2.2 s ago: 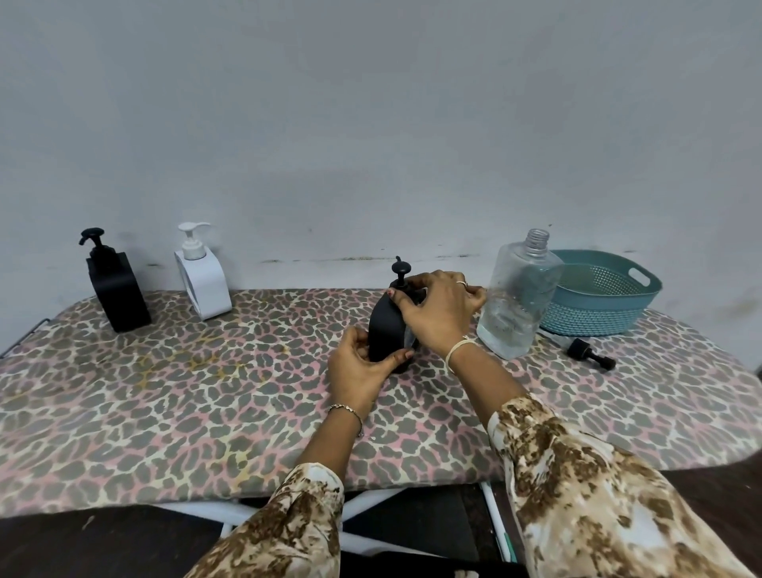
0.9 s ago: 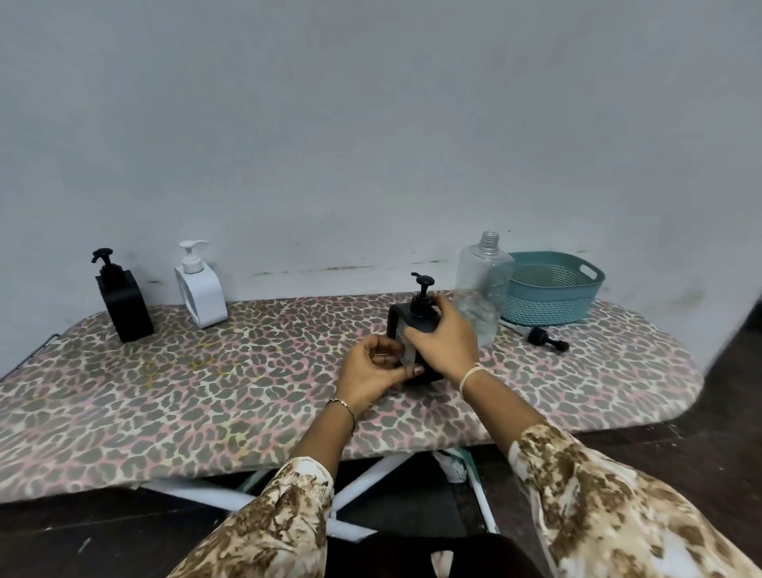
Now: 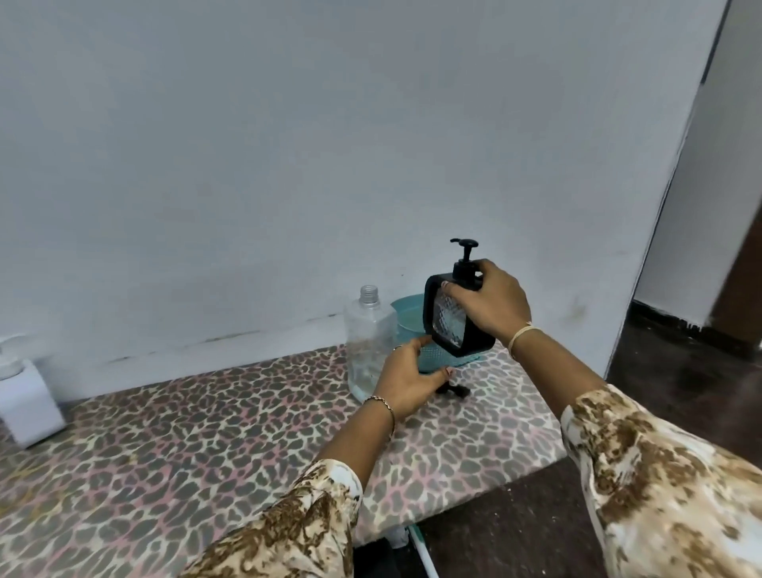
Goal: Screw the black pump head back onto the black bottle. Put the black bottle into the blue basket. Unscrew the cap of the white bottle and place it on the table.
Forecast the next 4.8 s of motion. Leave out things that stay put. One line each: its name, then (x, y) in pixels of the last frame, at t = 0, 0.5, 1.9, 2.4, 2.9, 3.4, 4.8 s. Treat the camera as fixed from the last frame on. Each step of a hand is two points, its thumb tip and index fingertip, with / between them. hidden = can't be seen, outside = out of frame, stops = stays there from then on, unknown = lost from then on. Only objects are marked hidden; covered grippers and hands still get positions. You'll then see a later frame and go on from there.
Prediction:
black pump bottle: (458, 311) (456, 287) (457, 315) stops
white bottle: (26, 404) (26, 404) (26, 404) (26, 404) (26, 404) (23, 393) (226, 406)
white pump head: (7, 356) (7, 356) (7, 356) (7, 356) (7, 356) (3, 356) (222, 360)
left hand: (450, 367)/(431, 334) (449, 364)/(429, 316) (418, 383)/(411, 348) (226, 444)/(205, 410) (60, 424)/outside (81, 402)/(9, 405) (246, 430)/(226, 406)
right hand: (444, 281)/(461, 267) (446, 270)/(464, 260) (420, 345)/(434, 350) (246, 450)/(251, 427) (140, 451)/(148, 427) (144, 440)/(152, 420) (230, 371)/(237, 349)

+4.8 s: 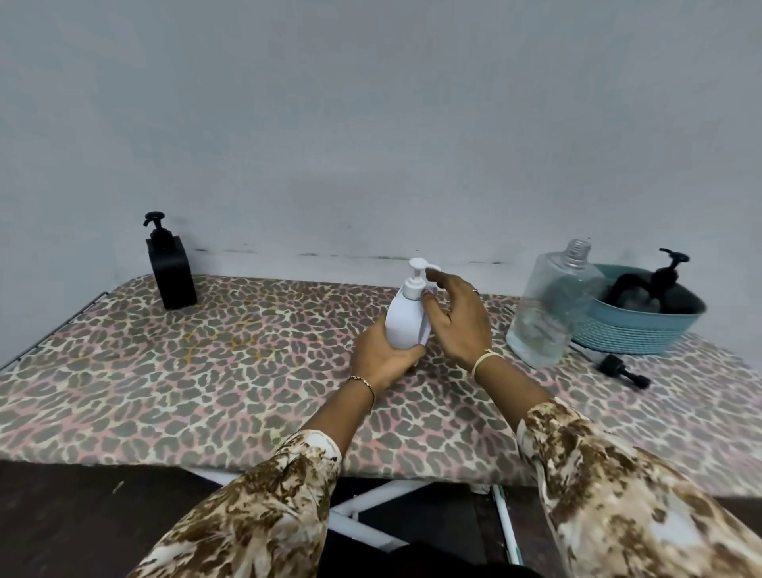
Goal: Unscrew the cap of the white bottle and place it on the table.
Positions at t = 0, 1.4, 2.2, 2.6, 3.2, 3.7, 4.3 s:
white bottle: (407, 321) (419, 330) (418, 333) (419, 333) (422, 330) stops
white pump head: (416, 279) (434, 282) (434, 284) (435, 282) (463, 259) (534, 283) (510, 360)
left hand: (425, 347)/(405, 321) (438, 356)/(410, 324) (435, 358)/(405, 321) (437, 358)/(405, 321) (439, 356)/(403, 324) (447, 353)/(414, 334) (446, 352)/(416, 339)
right hand: (425, 290)/(427, 272) (414, 293)/(436, 292) (416, 298)/(429, 288) (415, 295)/(422, 282) (451, 276)/(453, 264) (520, 295)/(535, 277) (494, 371)/(514, 353)

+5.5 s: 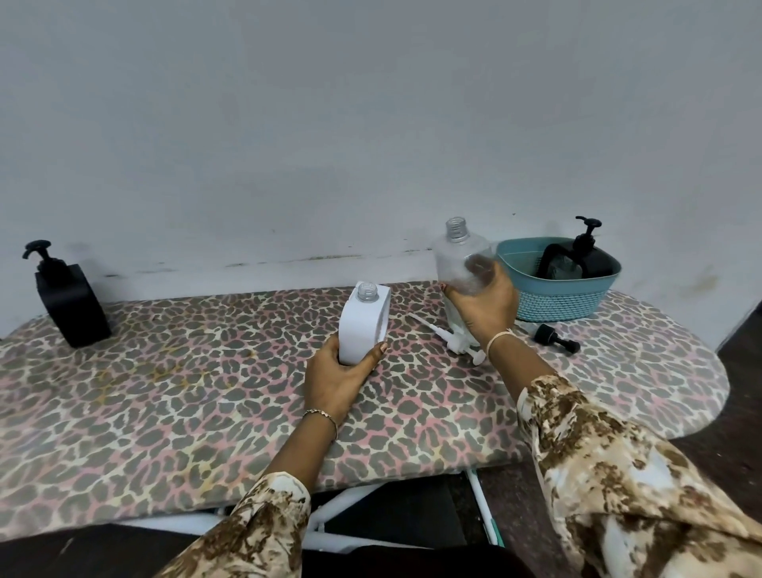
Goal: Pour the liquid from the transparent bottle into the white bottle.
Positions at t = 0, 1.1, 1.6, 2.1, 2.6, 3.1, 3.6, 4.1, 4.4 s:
large transparent bottle: (468, 280) (445, 293) (447, 284) (447, 283) stops
left hand: (386, 347)/(359, 336) (386, 348)/(358, 338) (386, 348)/(358, 337) (377, 348)/(351, 332) stops
right hand: (442, 284)/(470, 260) (456, 317)/(426, 266) (453, 307)/(421, 261) (457, 297)/(421, 256) (453, 289)/(419, 255) stops

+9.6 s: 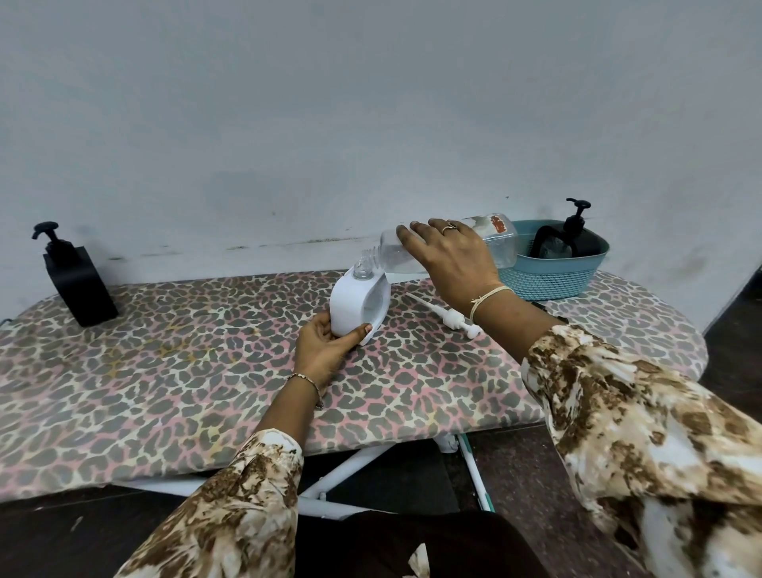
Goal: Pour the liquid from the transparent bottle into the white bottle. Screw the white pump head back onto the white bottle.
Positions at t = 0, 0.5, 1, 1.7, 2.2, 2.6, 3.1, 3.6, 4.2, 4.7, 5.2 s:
white pump head: (452, 318) (452, 318) (452, 318) (452, 318) (452, 318) (452, 318) (452, 318) (452, 318) (452, 317) (456, 313) (421, 225)
large transparent bottle: (441, 247) (441, 246) (440, 244) (440, 243) (441, 251) (441, 264) (485, 255) (485, 260) (479, 263) stops
right hand: (441, 261)/(413, 233) (443, 262)/(412, 233) (442, 257)/(412, 231) (440, 257)/(411, 232) (445, 260)/(412, 230) (438, 277)/(422, 233) (460, 258)/(500, 241) (460, 265)/(501, 251) (455, 322)/(489, 326) (470, 313)/(474, 301) (436, 214)/(448, 194)

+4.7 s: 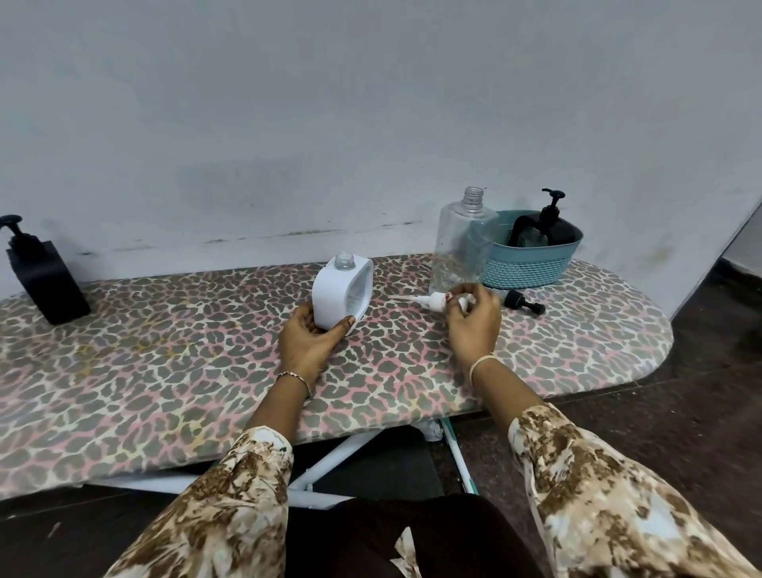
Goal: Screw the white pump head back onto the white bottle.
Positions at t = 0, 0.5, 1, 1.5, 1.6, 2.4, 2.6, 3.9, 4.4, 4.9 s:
white pump head: (437, 301) (400, 213) (377, 200) (352, 225) (348, 223) (343, 243) stops
right hand: (451, 302)/(454, 290) (416, 204)/(427, 183) (390, 186)/(385, 157) (356, 217)/(345, 179) (351, 215)/(352, 172) (330, 259)/(342, 240) (336, 253)/(348, 249) stops

